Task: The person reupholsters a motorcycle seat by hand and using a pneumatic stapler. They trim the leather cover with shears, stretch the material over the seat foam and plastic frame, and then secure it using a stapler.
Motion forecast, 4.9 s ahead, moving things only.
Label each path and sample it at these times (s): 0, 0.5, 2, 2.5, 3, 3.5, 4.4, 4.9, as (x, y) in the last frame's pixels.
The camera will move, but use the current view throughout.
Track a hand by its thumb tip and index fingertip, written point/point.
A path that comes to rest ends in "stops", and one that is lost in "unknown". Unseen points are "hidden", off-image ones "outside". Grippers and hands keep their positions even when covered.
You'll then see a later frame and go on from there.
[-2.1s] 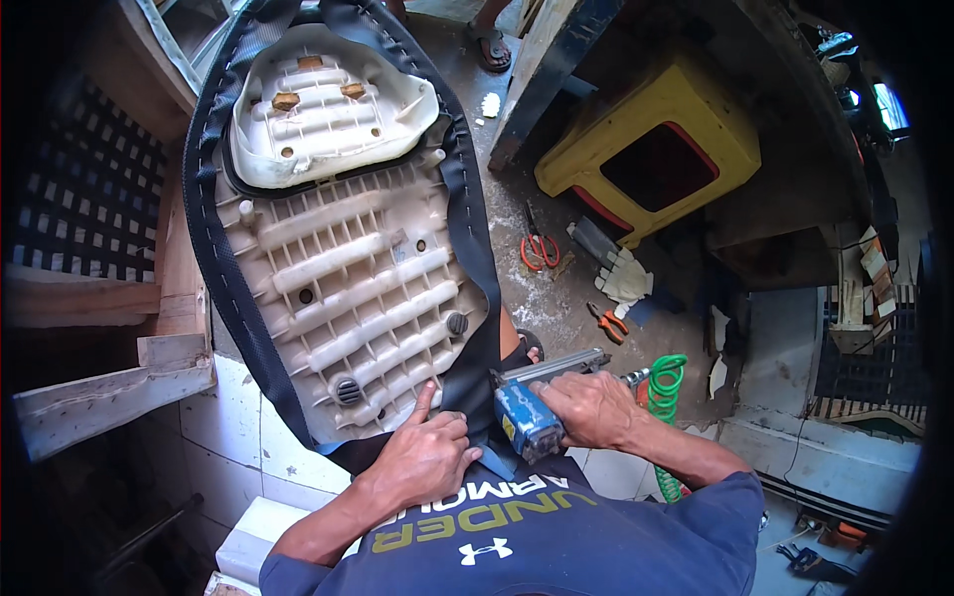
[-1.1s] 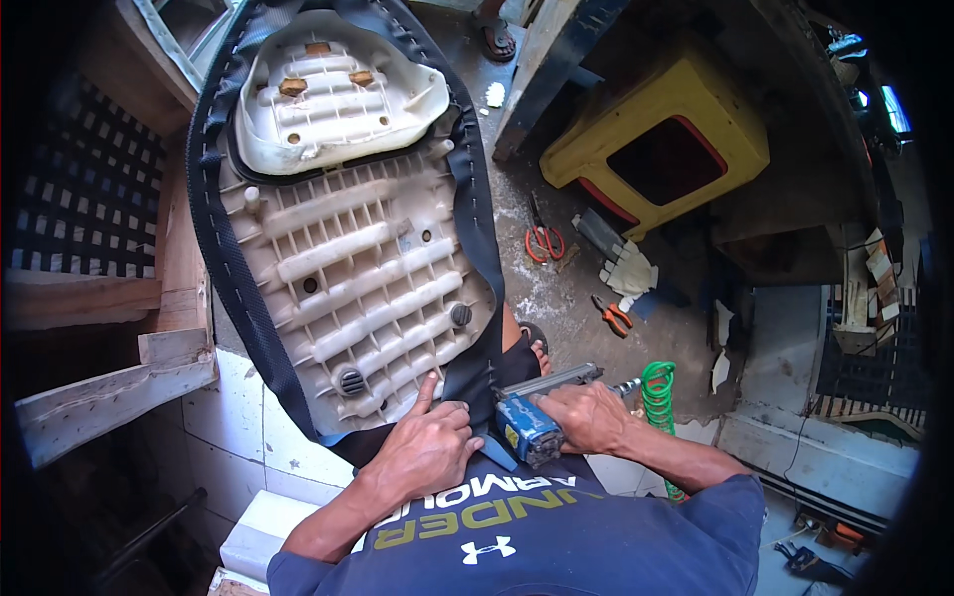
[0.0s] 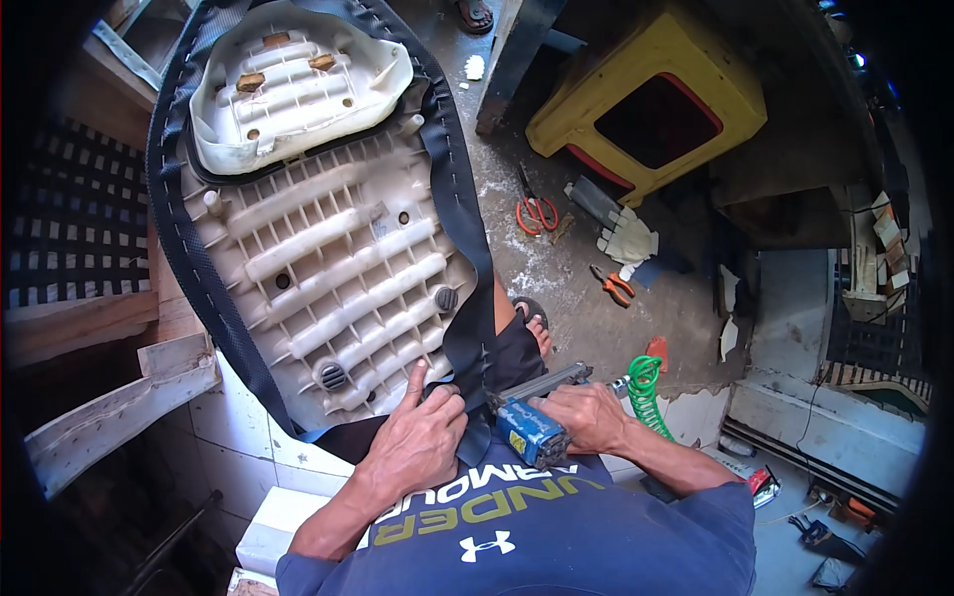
motorcycle seat with black leather cover: (322, 223) (320, 224) (316, 204) (314, 200) (324, 201) stops
blue pneumatic stapler with green hose: (534, 420) (532, 418) (564, 274) (521, 242) (524, 262) (524, 274) (527, 303) (526, 317)
left hand: (452, 439)/(454, 429) (452, 438)/(454, 425) (464, 260)/(457, 269) (465, 269)/(462, 281) (469, 267)/(456, 271) (471, 279)/(457, 272) (464, 294)/(459, 283) (461, 296)/(457, 287)
right hand: (547, 438)/(537, 405) (551, 437)/(538, 404) (564, 300)/(562, 256) (547, 258)/(533, 226) (549, 271)/(530, 239) (555, 290)/(541, 259) (552, 321)/(539, 288) (546, 330)/(541, 301)

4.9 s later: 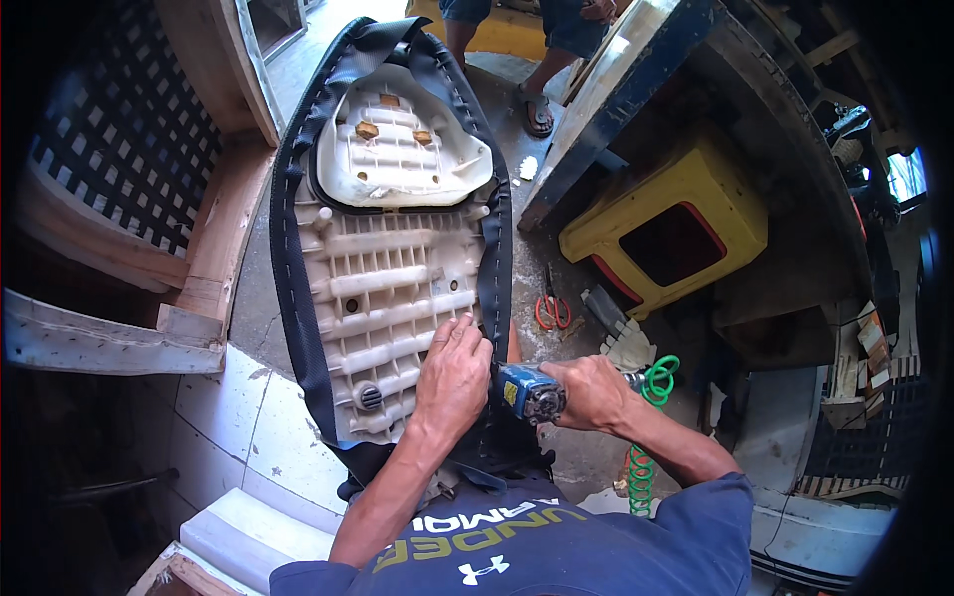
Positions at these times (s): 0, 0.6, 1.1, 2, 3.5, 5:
motorcycle seat with black leather cover: (394, 250) (394, 250) (391, 253) (365, 271) (373, 274) (416, 271)
blue pneumatic stapler with green hose: (532, 392) (536, 399) (534, 415) (599, 426) stops
red-handled shears: (552, 304) (552, 304) (552, 304) (552, 304) (515, 444) (580, 365)
left hand: (483, 362)/(482, 353) (473, 382)/(480, 359) (466, 378)/(479, 356) (279, 336)/(264, 323) (292, 352)/(246, 287) (395, 436)/(428, 391)
right hand: (546, 407)/(547, 381) (551, 418)/(546, 391) (545, 430)/(544, 403) (563, 398)/(567, 391) (505, 459)/(521, 453) (560, 375)/(572, 366)

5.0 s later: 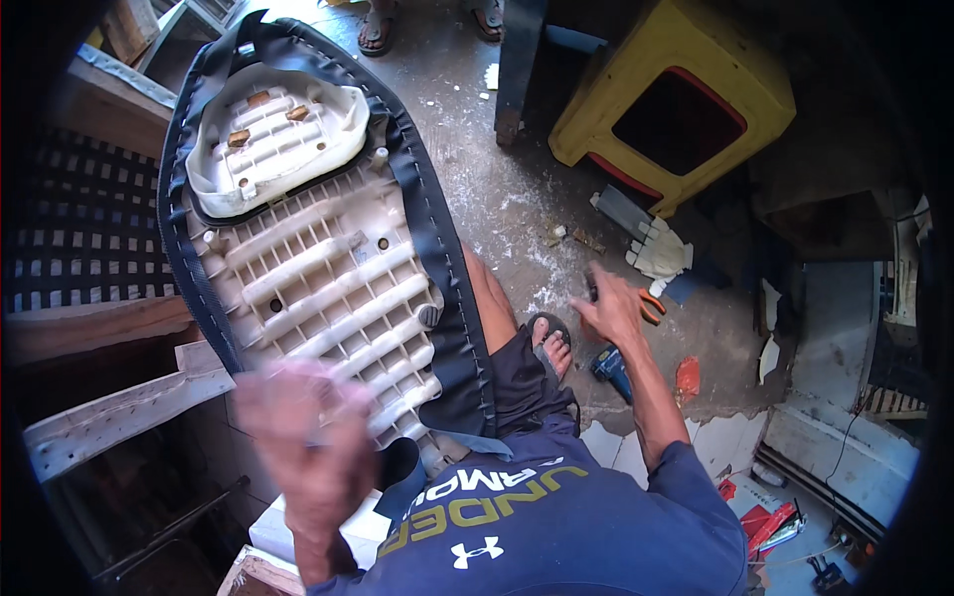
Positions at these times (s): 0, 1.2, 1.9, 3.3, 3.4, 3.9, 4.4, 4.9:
motorcycle seat with black leather cover: (316, 253) (325, 244) (328, 245) (310, 241) (310, 241) (309, 254) (280, 360) (348, 260)
blue pneumatic stapler with green hose: (611, 368) (530, 430) (514, 433) (613, 280) (614, 308) (614, 322) (614, 337) (613, 354)
red-handled shears: (592, 286) (600, 261) stops
left hand: (349, 426)/(346, 383) (448, 454)/(456, 446) (450, 451)/(459, 440) (222, 417)/(203, 376) (194, 364)/(191, 319) (239, 355)/(263, 307) (297, 493)/(229, 391) (228, 146)/(240, 185)
right hand: (577, 299)/(590, 286) (561, 443)/(540, 409) (548, 442)/(531, 416) (608, 304)/(616, 281) (614, 322)/(629, 300) (499, 182)/(471, 180) (358, 147)/(316, 195) (518, 193)/(452, 186)

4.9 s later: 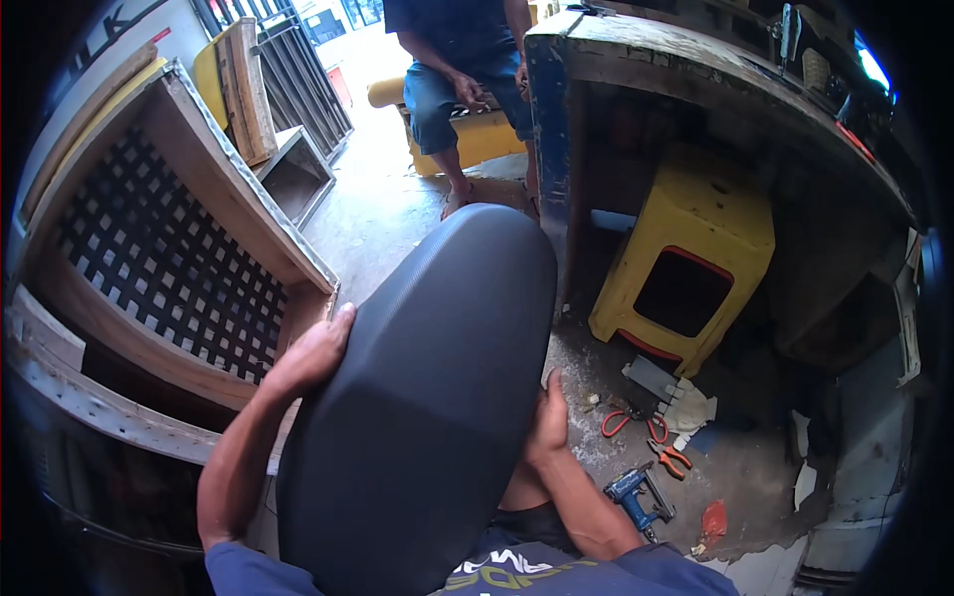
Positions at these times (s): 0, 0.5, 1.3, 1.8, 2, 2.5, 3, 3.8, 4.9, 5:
motorcycle seat with black leather cover: (425, 395) (444, 430) (440, 438) (438, 439) (417, 451) (433, 452) (446, 428) (492, 442) (438, 451) (437, 452)
blue pneumatic stapler with green hose: (637, 496) (637, 496) (637, 496) (637, 496) (637, 496) (637, 496) (637, 496) (637, 496) (562, 536) (561, 532)
left hand: (354, 297)/(350, 322) (386, 358)/(428, 379) (398, 318)/(424, 353) (450, 412)/(461, 388) (466, 406)/(472, 384) (460, 405)/(467, 394) (433, 389)/(452, 402) (550, 422)/(534, 447) (541, 472)/(514, 485) (542, 472)/(515, 484)
right hand: (552, 365)/(504, 357) (562, 200)/(566, 237) (585, 224)/(584, 252) (529, 264)/(538, 225) (418, 445)/(435, 342) (444, 355)/(450, 313) (595, 247)/(598, 228) (600, 439)/(608, 425) (568, 551)/(569, 524) (569, 549)/(571, 523)

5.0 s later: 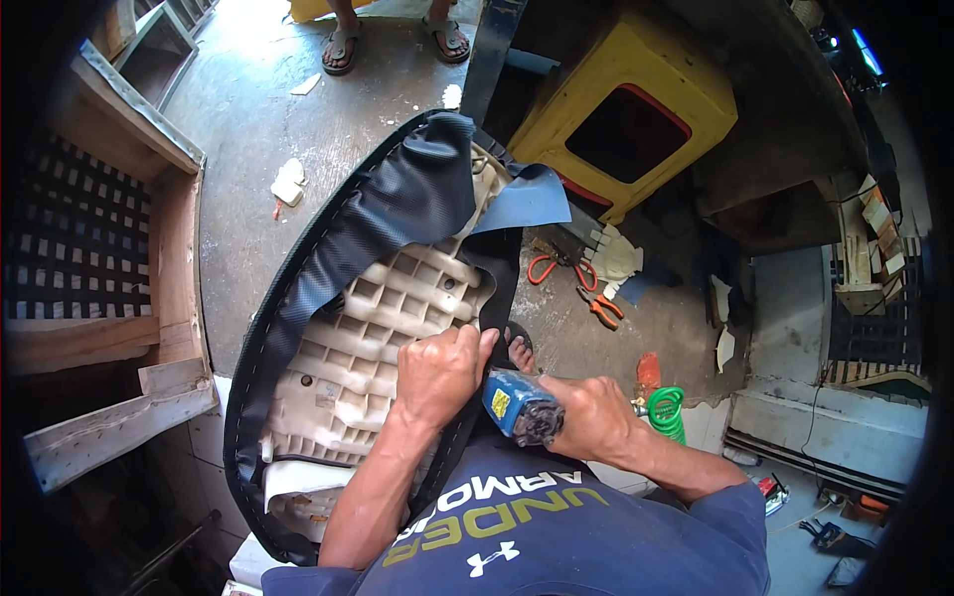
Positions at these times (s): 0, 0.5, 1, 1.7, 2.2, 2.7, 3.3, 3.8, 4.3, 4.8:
blue pneumatic stapler with green hose: (523, 405) (536, 383) (536, 371) (534, 352) (539, 329) (581, 267) (572, 254) (553, 277) (540, 298) (572, 300)
left hand: (495, 339)/(465, 359) (492, 341)/(463, 357) (489, 342)/(467, 357) (493, 339)/(472, 357) (495, 339)/(472, 357) (496, 278)/(472, 272) (492, 277)/(480, 269) (488, 275)/(478, 266) (486, 274)/(476, 267) (455, 402)/(435, 390)
right hand: (546, 426)/(541, 395) (552, 404)/(549, 376) (553, 394)/(548, 363) (554, 372)/(558, 343) (562, 353)/(563, 330) (589, 302)/(589, 287) (583, 289)/(589, 283) (575, 304)/(579, 296) (568, 319)/(569, 308) (571, 331)/(563, 300)

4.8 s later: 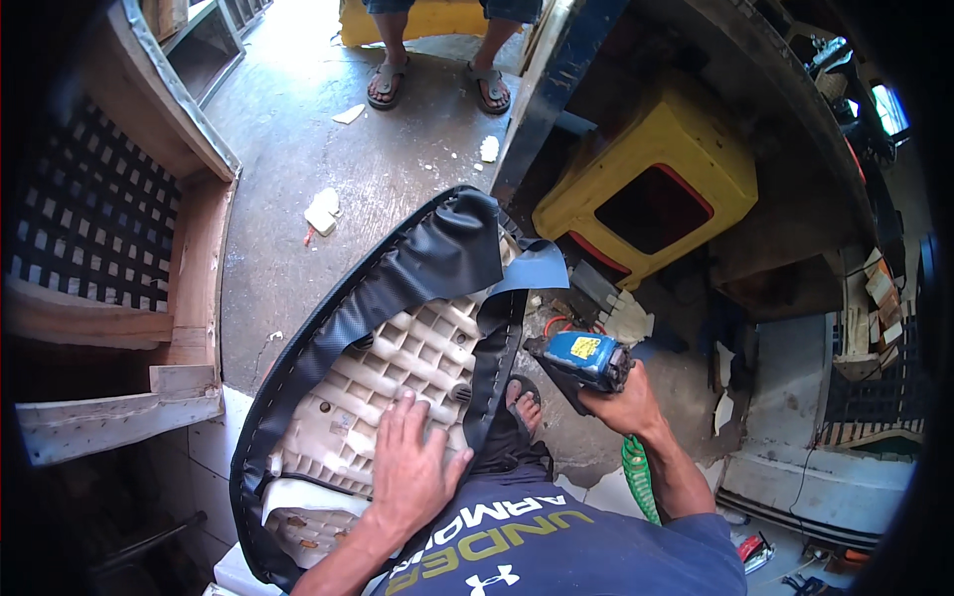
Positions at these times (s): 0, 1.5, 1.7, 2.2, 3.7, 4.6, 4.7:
motorcycle seat with black leather cover: (388, 384) (406, 368) (406, 368) (406, 368) (406, 368) (406, 368) (380, 381)
blue pneumatic stapler with green hose: (581, 362) (633, 362) (622, 330) (552, 354) (549, 381) (631, 357) (594, 404)
left hand: (463, 443)/(445, 431) (571, 407)/(549, 372) (552, 408)/(512, 399) (552, 420)/(534, 424) (507, 458)/(490, 454) (487, 409)/(456, 398) (482, 459)/(446, 445)
right hand: (577, 389)/(573, 359) (616, 391)/(601, 362) (645, 343)/(623, 314) (720, 165)/(723, 141) (598, 352)/(584, 342) (635, 389)/(606, 370) (583, 441)/(577, 405)

